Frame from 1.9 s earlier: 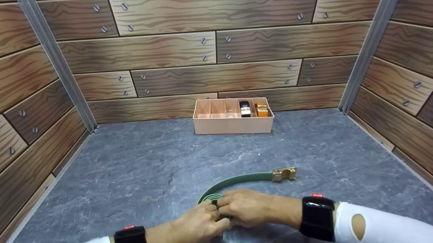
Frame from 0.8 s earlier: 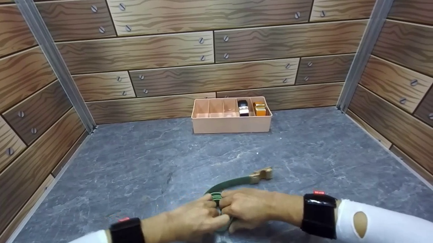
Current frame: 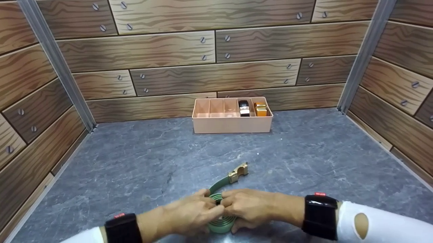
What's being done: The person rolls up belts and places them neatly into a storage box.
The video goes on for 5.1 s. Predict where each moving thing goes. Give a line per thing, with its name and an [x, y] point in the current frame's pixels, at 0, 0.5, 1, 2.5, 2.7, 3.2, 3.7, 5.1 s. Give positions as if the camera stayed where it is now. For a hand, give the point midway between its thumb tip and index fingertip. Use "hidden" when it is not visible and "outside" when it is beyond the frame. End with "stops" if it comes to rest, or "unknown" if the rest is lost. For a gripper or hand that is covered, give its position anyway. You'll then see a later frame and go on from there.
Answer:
green belt with gold buckle: [220, 212] [221, 215] [223, 217] [227, 217] [227, 217] [227, 220] [231, 227] [228, 222]
left hand: [223, 225] [223, 229] [225, 230] [229, 236] [230, 236] [229, 236] [224, 235] [212, 223]
right hand: [233, 224] [237, 224] [239, 226] [238, 215] [233, 208] [225, 211] [224, 211] [232, 210]

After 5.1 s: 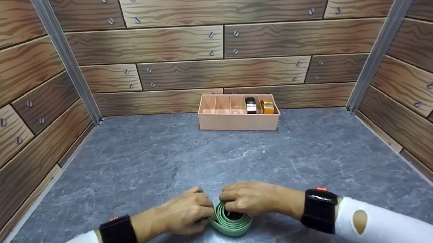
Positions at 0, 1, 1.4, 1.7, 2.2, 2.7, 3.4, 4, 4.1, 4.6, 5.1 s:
green belt with gold buckle: [233, 219] [238, 226] [239, 228] [240, 228] [242, 218] [228, 166] [218, 129] [219, 123] [219, 123] [221, 117] [240, 93]
left hand: [217, 220] [234, 223] [232, 224] [232, 224] [231, 220] [239, 171] [232, 138] [232, 128] [232, 128] [230, 122] [220, 141]
right hand: [237, 208] [237, 213] [242, 216] [240, 217] [246, 184] [251, 149] [229, 139] [230, 129] [230, 130] [229, 124] [248, 100]

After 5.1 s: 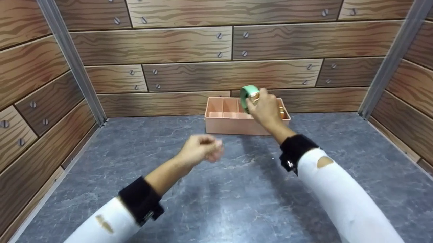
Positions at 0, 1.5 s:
left hand: [229, 147] [229, 190]
right hand: [258, 104] [248, 106]

